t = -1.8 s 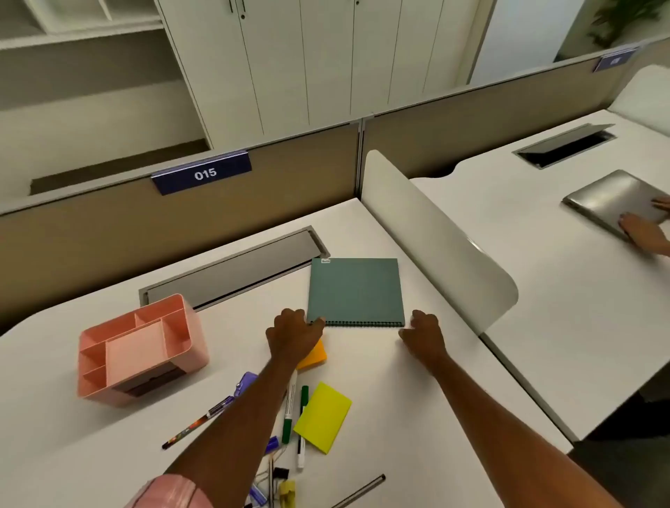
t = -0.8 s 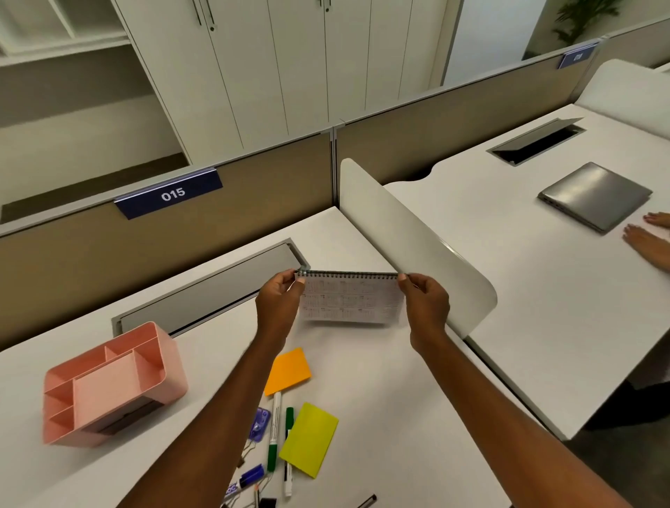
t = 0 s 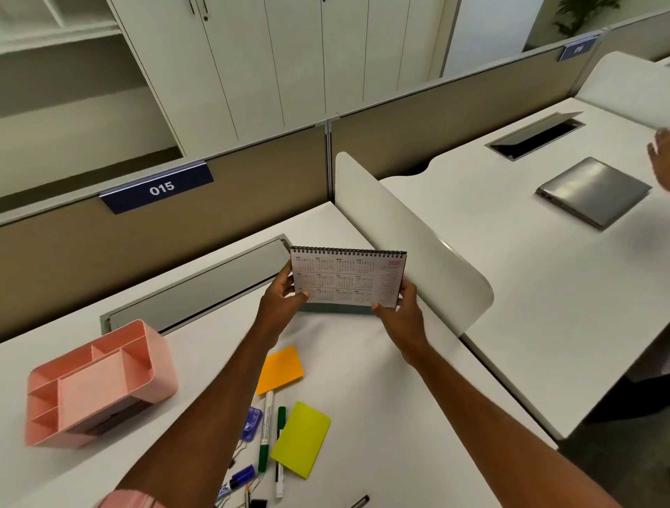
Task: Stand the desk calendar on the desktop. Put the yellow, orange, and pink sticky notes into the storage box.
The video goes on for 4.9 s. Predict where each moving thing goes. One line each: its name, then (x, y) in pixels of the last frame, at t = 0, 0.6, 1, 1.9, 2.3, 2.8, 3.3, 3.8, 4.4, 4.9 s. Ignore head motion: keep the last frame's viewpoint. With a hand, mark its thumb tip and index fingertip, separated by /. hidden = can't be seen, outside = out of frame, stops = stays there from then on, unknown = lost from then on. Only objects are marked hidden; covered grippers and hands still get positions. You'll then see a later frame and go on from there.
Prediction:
spiral desk calendar: (347, 279) (347, 278) (347, 268) (346, 261) stops
yellow sticky note pad: (301, 439) (301, 439) (301, 439) (301, 439) (301, 439) (301, 439) (301, 439) (291, 445) (96, 386) (84, 340)
left hand: (307, 295)/(293, 260) (309, 318)/(302, 268) (309, 307)/(303, 260) (303, 304)/(288, 269) (293, 325)/(274, 291) (232, 393)/(204, 360) (170, 489)/(149, 459) (195, 476)/(197, 459) (83, 390)/(77, 380) (62, 337)/(66, 328)
right hand: (374, 306)/(393, 283) (368, 325)/(391, 296) (365, 314)/(388, 288) (360, 304)/(382, 281) (372, 312)/(394, 285) (371, 359)/(389, 322) (301, 449)/(333, 394) (286, 459)/(300, 418) (121, 369)/(112, 366) (124, 315)/(112, 319)

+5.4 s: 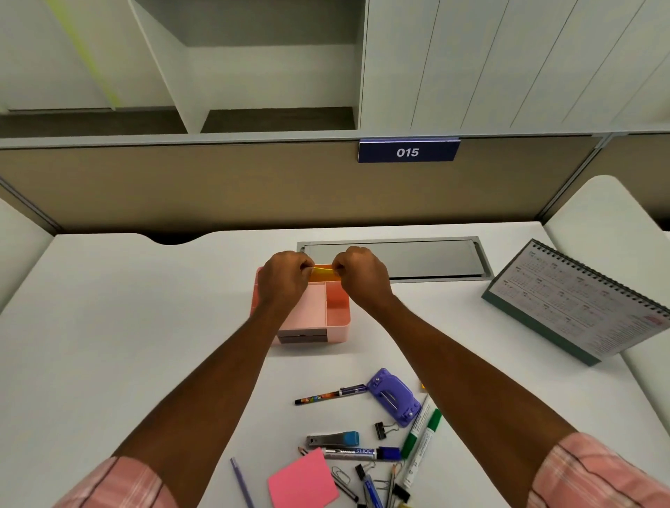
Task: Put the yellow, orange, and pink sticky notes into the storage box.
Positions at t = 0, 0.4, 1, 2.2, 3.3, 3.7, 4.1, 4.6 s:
orange sticky note pad: (433, 371) (433, 371) (433, 371) (450, 371) (414, 311) (340, 264) (322, 270) (321, 273)
left hand: (308, 260)/(308, 260) (310, 263)/(305, 253) (337, 281)/(333, 267) (458, 392)/(451, 349) (417, 307)/(426, 286) (330, 260)/(333, 250) (305, 265)/(307, 255) (308, 273)/(307, 265)
right hand: (334, 269)/(336, 264) (340, 265)/(343, 255) (365, 285)/(366, 277) (465, 409)/(472, 399) (443, 320)/(438, 310) (363, 255)/(354, 250) (344, 262)/(330, 259) (343, 274)/(331, 272)

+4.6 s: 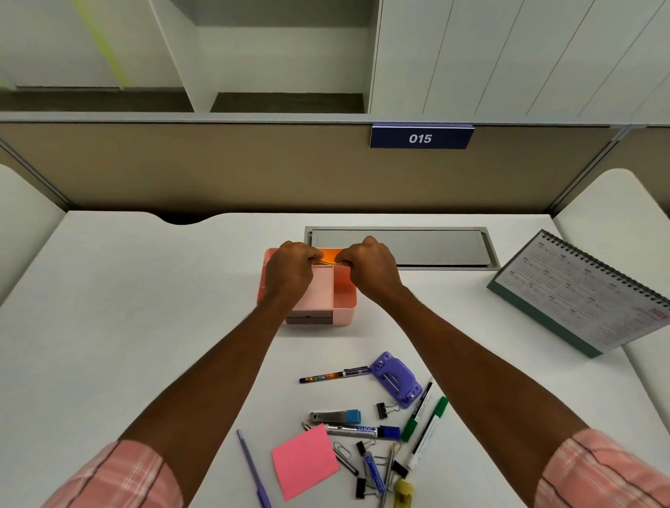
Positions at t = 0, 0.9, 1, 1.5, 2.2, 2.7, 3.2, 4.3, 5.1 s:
pink sticky note pad: (305, 461) (305, 461) (305, 461) (305, 461) (311, 449) (328, 406) (336, 314) (328, 252) (329, 256)
left hand: (316, 255)/(316, 248) (326, 278)/(327, 267) (329, 292)/(329, 281) (326, 408)/(318, 389) (312, 456)/(301, 441) (325, 408)/(319, 394) (343, 337)/(329, 304) (311, 244)/(316, 239) (308, 248)/(312, 245)
right hand: (351, 258)/(338, 256) (341, 276)/(334, 263) (339, 291)/(335, 277) (343, 385)/(336, 379) (357, 418)/(353, 405) (346, 406)/(340, 395) (348, 315)/(346, 301) (348, 245)/(339, 246) (353, 254)/(342, 249)

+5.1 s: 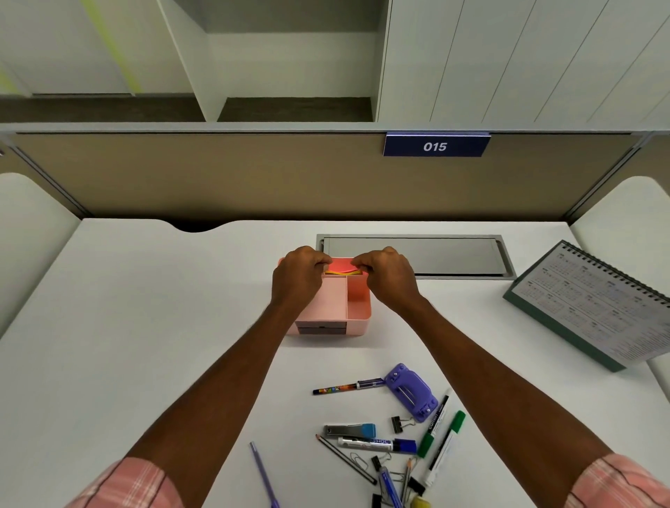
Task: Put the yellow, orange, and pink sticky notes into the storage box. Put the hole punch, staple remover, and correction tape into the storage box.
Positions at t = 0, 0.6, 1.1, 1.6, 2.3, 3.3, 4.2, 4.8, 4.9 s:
purple hole punch: (410, 392) (410, 392) (410, 392) (405, 392) (394, 362) (359, 295) (358, 309) stops
left hand: (322, 258)/(325, 255) (341, 277)/(339, 274) (374, 351)/(374, 346) (379, 377)/(380, 370) (399, 357)/(385, 343) (365, 284)/(344, 281) (353, 302)/(346, 295) (352, 317)/(342, 302) (350, 317)/(341, 301)
right hand: (367, 264)/(356, 259) (364, 277)/(362, 272) (389, 376)/(400, 350) (399, 402)/(412, 373) (387, 369)/(392, 344) (376, 325)/(381, 297) (361, 302)/(358, 302) (361, 309)/(356, 300) (361, 310)/(355, 297)

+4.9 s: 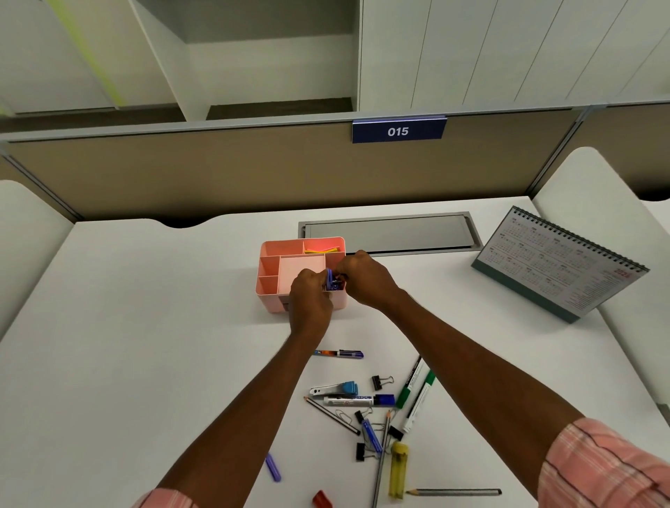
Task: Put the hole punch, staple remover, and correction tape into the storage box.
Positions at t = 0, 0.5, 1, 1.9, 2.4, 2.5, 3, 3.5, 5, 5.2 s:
blue and silver staple remover: (334, 389) (334, 389) (334, 389) (326, 354) (295, 279) (293, 268) (282, 237) (297, 243) stops
left hand: (329, 288)/(320, 276) (325, 295)/(315, 273) (351, 363)/(340, 342) (320, 337)/(324, 328) (309, 291)/(294, 266) (304, 282)/(292, 256) (286, 247)/(282, 224) (301, 250)/(296, 235) (302, 251)/(300, 235) (331, 275)/(335, 264)
right hand: (338, 282)/(333, 271) (339, 284)/(337, 272) (362, 320)/(356, 308) (347, 349)/(340, 341) (318, 280)/(308, 274) (316, 272)/(305, 265) (325, 264)/(318, 257) (340, 266)/(334, 261) (364, 285)/(355, 281) (369, 299)/(360, 293)

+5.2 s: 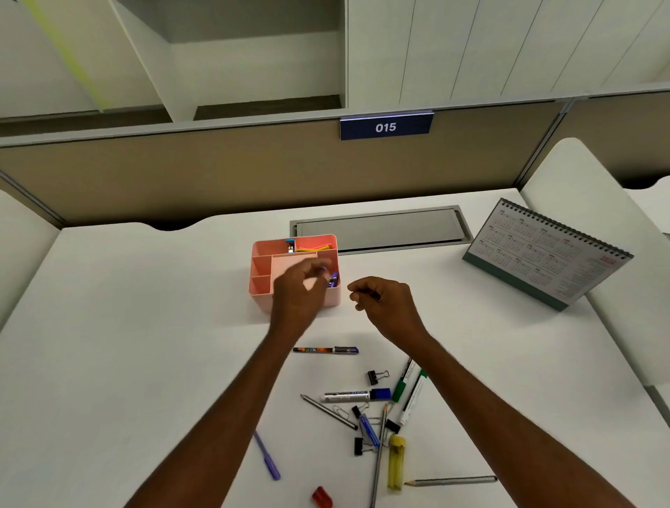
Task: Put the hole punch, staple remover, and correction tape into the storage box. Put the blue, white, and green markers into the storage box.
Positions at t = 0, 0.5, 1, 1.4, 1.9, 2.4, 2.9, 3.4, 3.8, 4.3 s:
blue correction tape: (367, 428) (367, 428) (374, 423) (349, 371) (284, 264) (281, 247) hidden hidden hidden hidden
left hand: (324, 274)/(327, 262) (357, 382)/(365, 363) (362, 418)/(368, 402) (340, 376)/(337, 364) (273, 267)/(272, 259) (276, 243)/(261, 235) (284, 242)/(278, 249) (284, 242)/(276, 250) (270, 245)/(272, 246) (363, 394)/(362, 378)
right hand: (362, 296)/(353, 290) (370, 376)/(363, 368) (364, 423)/(365, 413) (355, 374)/(354, 360) (351, 349)/(346, 346) (353, 349)/(348, 346) (358, 343)/(350, 339) (362, 342)/(354, 337) (369, 346)/(362, 342) (377, 403)/(371, 387)

